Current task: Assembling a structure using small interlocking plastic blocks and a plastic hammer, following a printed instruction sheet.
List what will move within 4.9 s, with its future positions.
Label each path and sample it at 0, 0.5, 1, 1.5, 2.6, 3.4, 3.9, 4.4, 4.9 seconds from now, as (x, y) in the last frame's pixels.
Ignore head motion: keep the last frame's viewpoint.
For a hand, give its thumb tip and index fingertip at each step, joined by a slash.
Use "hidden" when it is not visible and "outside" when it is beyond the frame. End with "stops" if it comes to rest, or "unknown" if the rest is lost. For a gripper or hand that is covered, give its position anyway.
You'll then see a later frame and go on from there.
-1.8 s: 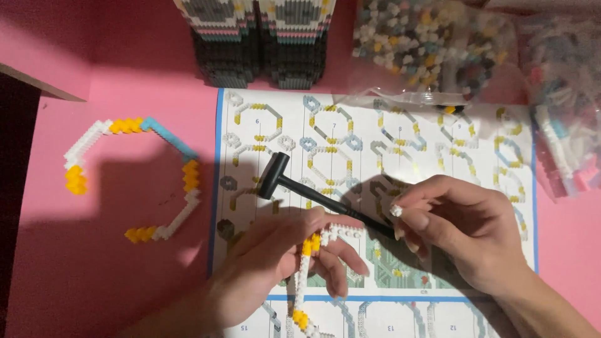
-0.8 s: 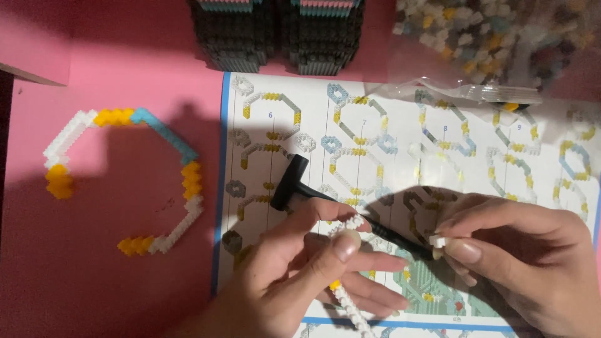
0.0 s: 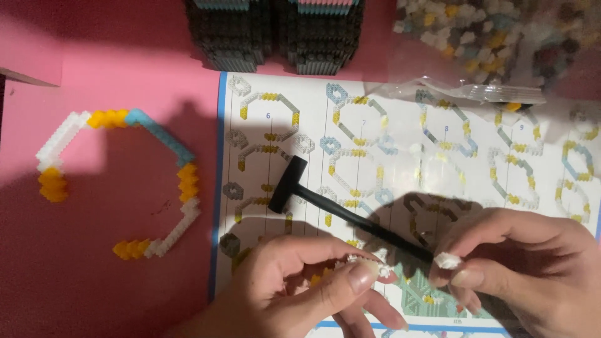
white and yellow block strip: (324, 277) (320, 312) (319, 317) (320, 318) (319, 320) (319, 318) (320, 318) (320, 321) (320, 324)
small white block: (447, 261) (398, 306) (393, 305) (388, 303) (378, 301) (383, 304) stops
left hand: (369, 267)/(385, 288) (383, 309)/outside (385, 313)/outside (380, 317)/outside (381, 319)/outside (378, 316)/outside (379, 317)/outside (378, 316)/outside (379, 323)/outside
right hand: (449, 271)/(446, 262) (411, 310)/(405, 320) (406, 312)/(403, 326) (404, 310)/(404, 326) (393, 312)/(396, 323) (397, 313)/(399, 328) (399, 316)/(396, 325) (398, 317)/(392, 328) (397, 319)/(391, 330)

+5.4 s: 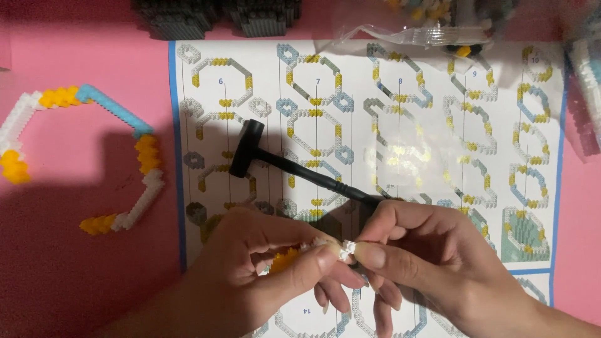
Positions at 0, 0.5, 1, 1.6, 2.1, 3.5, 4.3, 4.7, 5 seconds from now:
black plastic hammer: (299, 170) (299, 170) (299, 170) (299, 170) (299, 170) (299, 170) (443, 117) (395, 171) (402, 177)
white and yellow block strip: (282, 260) (283, 263) (282, 261) (283, 260) (283, 261) (287, 286) (293, 267) (294, 264) (294, 263)
small white block: (348, 247) (347, 248) (354, 245) (350, 246) (347, 244) (381, 213) hidden hidden hidden
left hand: (338, 251)/(358, 285) (339, 253)/(363, 284) (341, 252)/(359, 284) (338, 251)/(360, 281) (337, 249)/(365, 274) (329, 251)/(347, 237) (337, 227)/(305, 200) (342, 235)/(297, 212) (341, 235)/(300, 209)
right hand: (361, 256)/(360, 270) (361, 255)/(362, 272) (367, 250)/(367, 265) (363, 253)/(362, 269) (359, 252)/(357, 266) (358, 234)/(361, 188) (569, 119)/(561, 204) (489, 139)/(511, 198) (492, 138)/(507, 198)

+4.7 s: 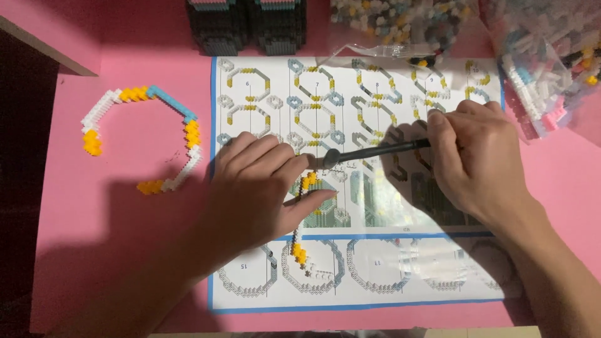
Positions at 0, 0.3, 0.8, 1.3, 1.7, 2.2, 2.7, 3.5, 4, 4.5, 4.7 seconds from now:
black plastic hammer: (377, 151) (383, 155) (394, 144) (375, 94) (310, 142) (305, 153) stops
white and yellow block strip: (300, 214) (300, 213) (300, 215) (284, 257) (315, 242) (316, 235) (321, 214) (338, 185) (327, 168) stops
small white block: hidden hidden hidden hidden hidden (378, 185) (359, 163) (348, 173) (333, 155) stops
left hand: (336, 193)/(302, 171) (336, 194)/(304, 169) (337, 192)/(312, 164) (340, 206)/(335, 198) (360, 246)/(364, 231) (342, 196)/(368, 186) (333, 182)/(341, 180) (338, 187)/(359, 198) (328, 164)/(341, 176) (328, 164)/(338, 175) (323, 161)/(339, 169)
right hand: (438, 116)/(461, 160) (440, 116)/(458, 161) (457, 104)/(476, 151) (437, 118)/(433, 140) (364, 159)/(372, 157) (361, 157)/(368, 149) (359, 184)/(368, 155) (376, 164)/(362, 170) (399, 146)/(386, 180) (402, 145)/(384, 190) (405, 153)/(388, 194)

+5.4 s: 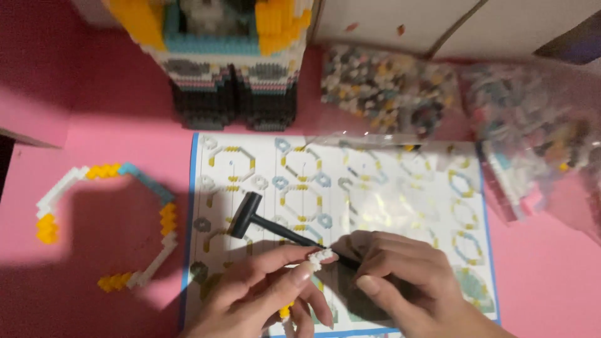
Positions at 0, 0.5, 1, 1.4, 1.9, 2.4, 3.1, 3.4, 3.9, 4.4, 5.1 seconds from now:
white and yellow block strip: (299, 286) (305, 261) (282, 333) outside outside outside outside outside outside outside outside
small white block: hidden hidden hidden hidden (354, 266) (344, 276) (346, 280) (336, 284) (334, 314) (330, 318) (328, 324)
left hand: (308, 270)/(332, 260) (301, 269)/(320, 258) (305, 264)/(330, 260) (316, 281)/(327, 284) (321, 307)/(338, 295) (324, 304)/(336, 313) (317, 305)/(342, 285) (324, 311)/(339, 327) outside outside outside
right hand: (364, 278)/(366, 291) (441, 169)/(439, 153) (431, 153)/(429, 150) (449, 157)/(443, 157) (371, 272)/(353, 258) (356, 274)/(349, 279) (355, 284)/(346, 275) (350, 289)/(340, 273) (343, 312)/(334, 311) (342, 316)/(330, 310) (342, 325)/(327, 317)

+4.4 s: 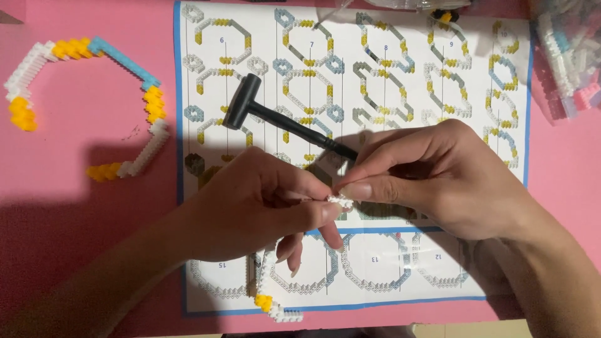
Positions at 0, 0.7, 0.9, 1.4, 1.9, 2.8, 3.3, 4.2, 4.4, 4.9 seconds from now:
white and yellow block strip: (266, 263) (264, 268) (263, 269) (262, 270) (267, 251) (299, 198) (311, 178) (338, 213) (342, 215) (401, 201)
small white block: (339, 195) (337, 200) (337, 199) (336, 200) (343, 184) (341, 170) (341, 161) hidden hidden hidden
left hand: (336, 211)/(330, 242) (342, 216)/(343, 248) (340, 215)/(310, 260) (339, 218)/(325, 252) (336, 204)/(340, 228) (331, 190)/(349, 207) (331, 175)/(342, 197) (343, 184)/(332, 174) (350, 194)/(334, 167) (348, 198)/(340, 176)
right hand: (353, 193)/(339, 188) (353, 199)/(336, 194) (350, 200)/(338, 195) (347, 202)/(335, 202) (358, 192)/(346, 185) (348, 182)/(344, 189) (339, 186)/(340, 151) (378, 160)/(368, 138) (391, 151)/(379, 130) (423, 123)/(412, 114)

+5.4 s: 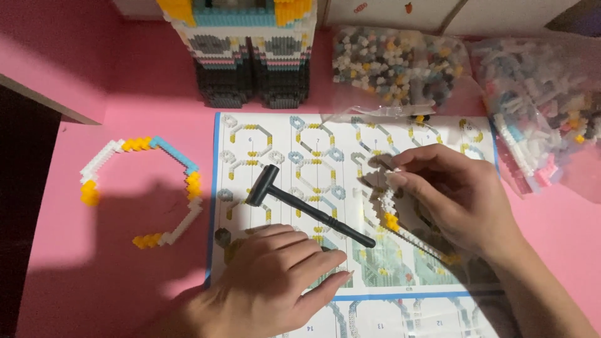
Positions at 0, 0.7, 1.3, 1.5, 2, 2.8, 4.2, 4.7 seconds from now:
white and yellow block strip: (416, 240) (400, 237) (405, 244) stops
small light blue block: hidden hidden hidden hidden hidden (513, 250) (316, 260) (315, 257)
left hand: (350, 272)/(340, 262) (351, 268)/(337, 263) (351, 271)/(340, 264) (354, 275)/(343, 267) (353, 271)/(339, 266) (353, 285)/(362, 251) (318, 264)/(337, 259) (320, 266)/(338, 263)
right hand: (397, 180)/(396, 168) (381, 225)/(402, 177) (513, 176)/(516, 179) outside/(600, 148) (565, 151)/(561, 165) (527, 263)/(512, 252) outside outside

